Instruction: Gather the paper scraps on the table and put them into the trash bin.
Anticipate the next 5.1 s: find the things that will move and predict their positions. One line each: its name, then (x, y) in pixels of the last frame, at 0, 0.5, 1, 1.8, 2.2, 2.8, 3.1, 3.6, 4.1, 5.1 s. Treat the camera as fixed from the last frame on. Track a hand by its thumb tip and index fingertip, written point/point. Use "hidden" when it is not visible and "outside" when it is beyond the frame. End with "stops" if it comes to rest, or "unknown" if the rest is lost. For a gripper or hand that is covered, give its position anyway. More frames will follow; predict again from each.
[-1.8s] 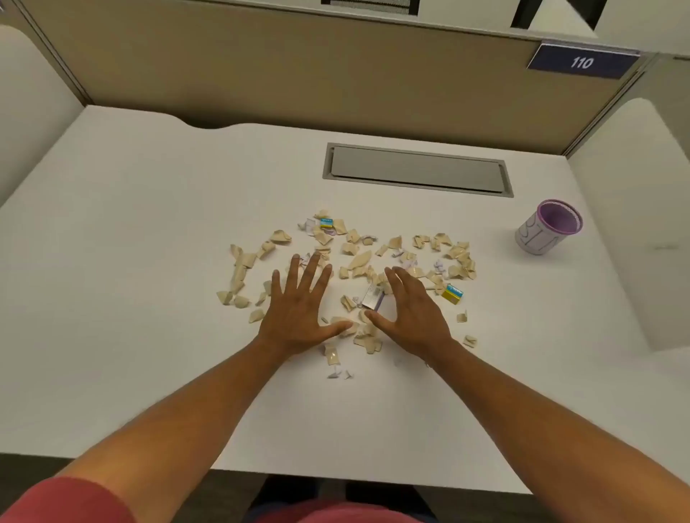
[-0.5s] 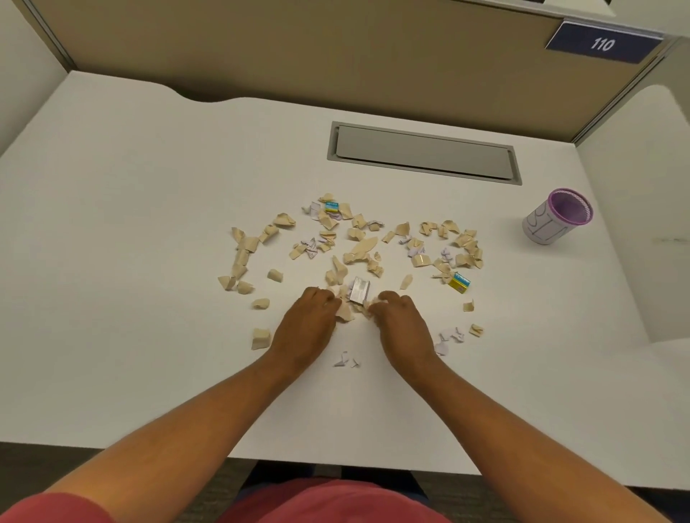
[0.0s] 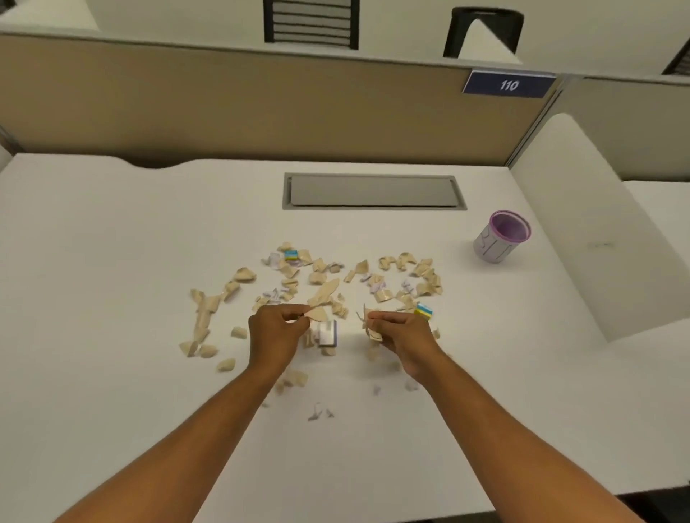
bunch of paper scraps: (314, 314) (490, 215) hidden hidden hidden hidden hidden hidden hidden hidden
bunch of paper scraps: (371, 326) (532, 223) (557, 216) (524, 228) (508, 234) (502, 234) (502, 234) (502, 234) (502, 234) hidden
bunch of paper scraps: hidden hidden hidden hidden hidden hidden (361, 277) (373, 284) (400, 273) (450, 250)
bunch of paper scraps: hidden hidden hidden hidden hidden (414, 274) (402, 297) (401, 294) (446, 272) (500, 235)
left hand: (303, 319)/(308, 307) (488, 225)/(484, 220) (515, 237)/(515, 221) (452, 263)/(462, 256) (429, 287)/(443, 282) (409, 307)/(386, 274) (397, 305)/(381, 282) (378, 292)/(383, 291) (401, 274)/(405, 263) (457, 248)/(452, 238)
right hand: (369, 324)/(368, 318) (525, 224)/(524, 218) (553, 210)/(554, 206) (497, 233)/(493, 230) (511, 240)/(503, 232) (409, 293)/(414, 261) (405, 302)/(398, 275) (420, 298)/(410, 297) (445, 269)/(440, 265) (508, 232)/(501, 222)

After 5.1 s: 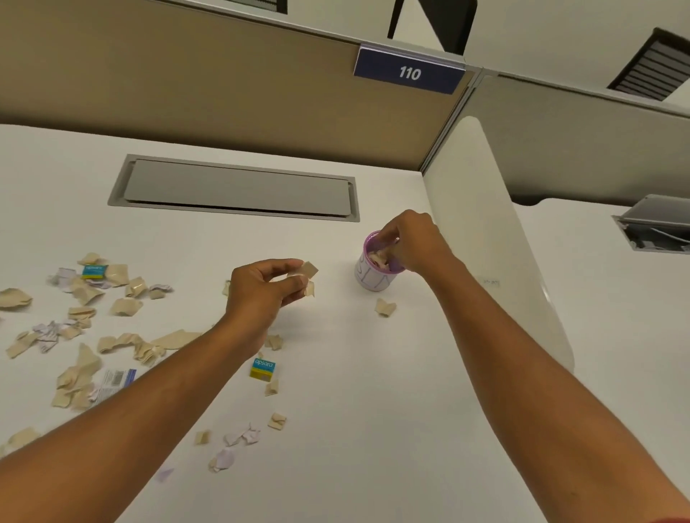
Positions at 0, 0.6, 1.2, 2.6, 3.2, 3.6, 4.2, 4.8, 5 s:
flat white and blue box: (116, 381) hidden hidden (126, 392) (133, 397) stops
bunch of paper scraps: (307, 277) (397, 257) (381, 258) hidden hidden hidden hidden hidden hidden
bunch of paper scraps: hidden hidden hidden (97, 355) (77, 350) (83, 346) (77, 340) (287, 262) (378, 249)
bunch of paper scraps: hidden hidden hidden (155, 344) (132, 339) (121, 346) (145, 338) (311, 332) (318, 348)
left hand: (304, 280)/(301, 265) (400, 261)/(402, 250) (323, 268)/(318, 260) (110, 369)/(114, 328) (83, 360)/(74, 316) (90, 370)/(108, 321) (84, 340)/(91, 330) (288, 276)/(289, 266) (365, 255)/(371, 248)
right hand: (384, 258)/(380, 243) (387, 345)/(384, 338) (373, 318)/(381, 307) (160, 357)/(175, 315) (140, 371)/(142, 309) (138, 359)/(110, 330) (154, 344)/(150, 334) (302, 335)/(302, 323) (306, 351)/(307, 343)

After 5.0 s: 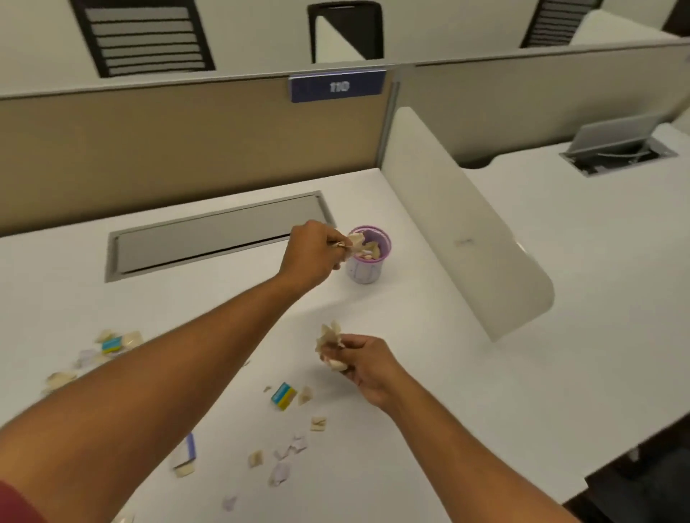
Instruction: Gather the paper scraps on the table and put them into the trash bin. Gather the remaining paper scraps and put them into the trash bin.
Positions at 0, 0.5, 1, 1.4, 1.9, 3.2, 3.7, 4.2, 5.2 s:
bunch of paper scraps: (355, 243) (363, 246) (370, 249) hidden hidden hidden hidden hidden hidden
bunch of paper scraps: (331, 345) (349, 350) (378, 299) (360, 250) (361, 252) (365, 251) (365, 251) (365, 251) hidden
left hand: (346, 252)/(348, 244) (373, 247)/(367, 250) (307, 267)/(314, 263) (297, 329)/(286, 305) (293, 325)/(287, 302) (295, 335)/(286, 306) (289, 336)/(282, 304) (289, 336)/(282, 308) (112, 419)/(110, 381)
right hand: (321, 352)/(319, 344) (342, 352)/(340, 345) (371, 297)/(368, 289) (363, 247)/(359, 243) (365, 242)/(352, 246) (360, 316)/(351, 315) (357, 250)/(349, 249) (357, 232)/(348, 230) (135, 414)/(138, 391)

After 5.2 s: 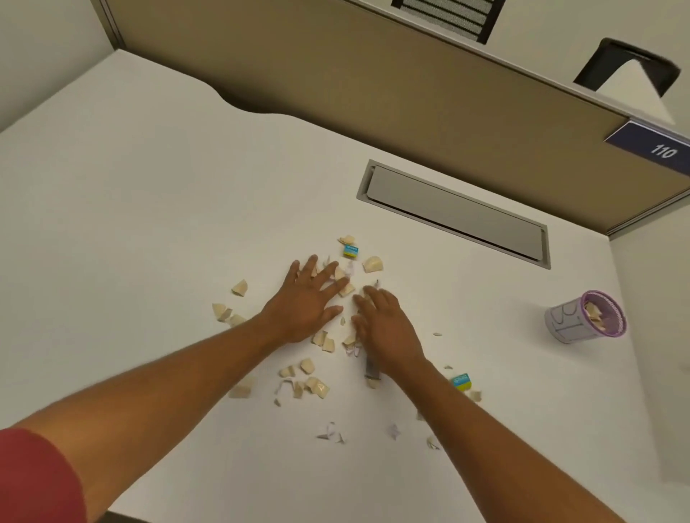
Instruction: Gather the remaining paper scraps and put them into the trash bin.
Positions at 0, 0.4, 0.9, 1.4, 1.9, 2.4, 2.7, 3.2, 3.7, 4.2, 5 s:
small blue and yellow box: (350, 251) (350, 251) (368, 259) stops
bunch of paper scraps: hidden hidden (298, 288) (319, 299) (310, 299) (312, 281) (314, 291) (316, 304) (323, 309) (356, 301) (467, 335)
bunch of paper scraps: hidden hidden (365, 325) (358, 324) (342, 315) (342, 315) (342, 315) (342, 315) (338, 318) (403, 318) (604, 313)
left hand: (339, 307)/(343, 277) (317, 305)/(319, 271) (281, 307)/(283, 272) (320, 312)/(321, 277) (312, 344)/(302, 289) (266, 266)/(294, 260) (271, 263)/(312, 257) (317, 343)/(329, 284) (309, 308)/(312, 316) (359, 306)/(358, 300) (467, 340)/(463, 334)
right hand: (359, 316)/(360, 298) (356, 270)/(356, 247) (382, 268)/(377, 256) (359, 319)/(366, 292) (328, 340)/(340, 304) (304, 327)/(309, 294) (292, 320)/(296, 311) (326, 333)/(347, 293) (345, 332)/(341, 331) (392, 329)/(395, 322) (618, 316)/(610, 309)

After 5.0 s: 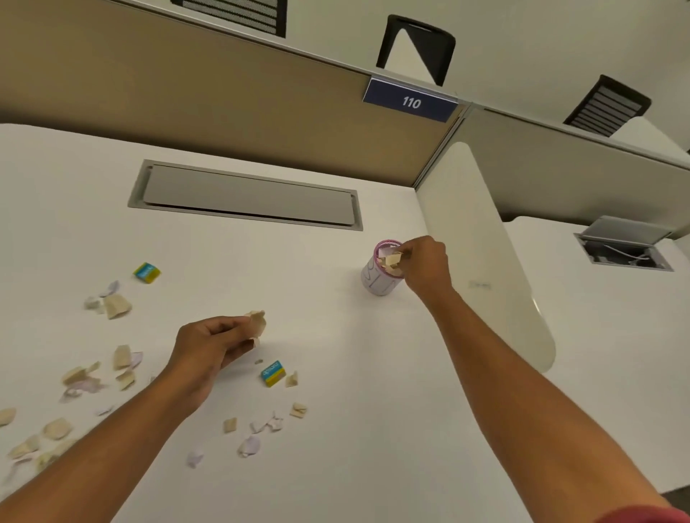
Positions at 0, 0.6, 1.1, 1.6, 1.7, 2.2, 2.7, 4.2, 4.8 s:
bunch of paper scraps: (254, 322) (254, 324) (250, 323) (326, 281) (349, 267) (413, 265) hidden (390, 270) hidden
bunch of paper scraps: hidden hidden hidden hidden hidden hidden hidden (256, 435) (220, 450)
left hand: (254, 328)/(252, 323) (252, 329)/(251, 322) (249, 330)/(248, 324) (326, 288)/(322, 283) (348, 276)/(344, 270) (410, 263)/(407, 258) (399, 266)/(403, 268) (156, 417)/(153, 402) (124, 508)/(127, 441)
right hand: (402, 258)/(397, 254) (394, 263)/(389, 258) (386, 263)/(389, 253) (413, 261)/(409, 257) (418, 267)/(415, 262) (338, 358)/(334, 356) (337, 358)/(333, 354) (285, 413)/(289, 388) (241, 428)/(251, 400)

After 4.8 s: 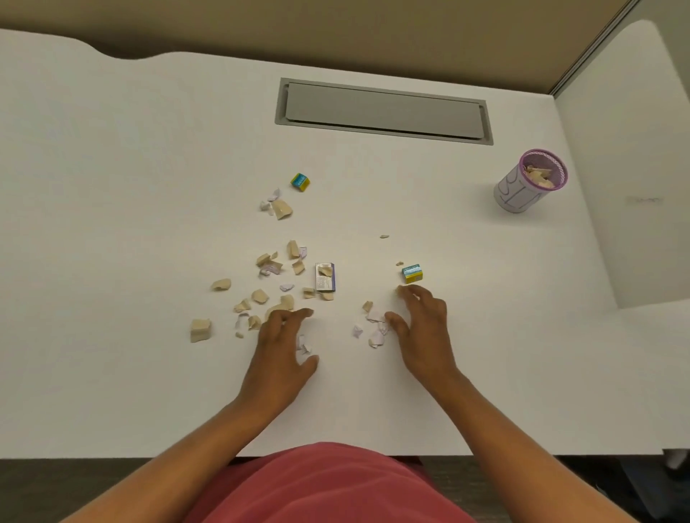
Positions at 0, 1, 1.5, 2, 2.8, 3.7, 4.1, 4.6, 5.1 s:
bunch of paper scraps: (375, 329) (328, 320) (315, 316) (314, 317) (342, 303) (542, 166) (536, 169) (580, 161) hidden
bunch of paper scraps: (267, 313) (287, 304) (287, 309) (281, 308) (296, 304) hidden hidden (587, 152) (578, 177)
left hand: (316, 356)/(312, 310) (309, 345)/(296, 295) (302, 340)/(294, 291) (278, 329)/(287, 318) (291, 308)/(297, 303) (400, 267)/(399, 268) (418, 244)/(418, 241) (550, 164)/(554, 159) (551, 178)/(551, 178)
right hand: (393, 314)/(398, 293) (324, 344)/(332, 295) (303, 342)/(312, 293) (324, 319)/(321, 309) (347, 323)/(335, 317) (549, 162)/(542, 164) (535, 178)/(528, 172) (594, 173)/(597, 160) (529, 247)/(523, 240)

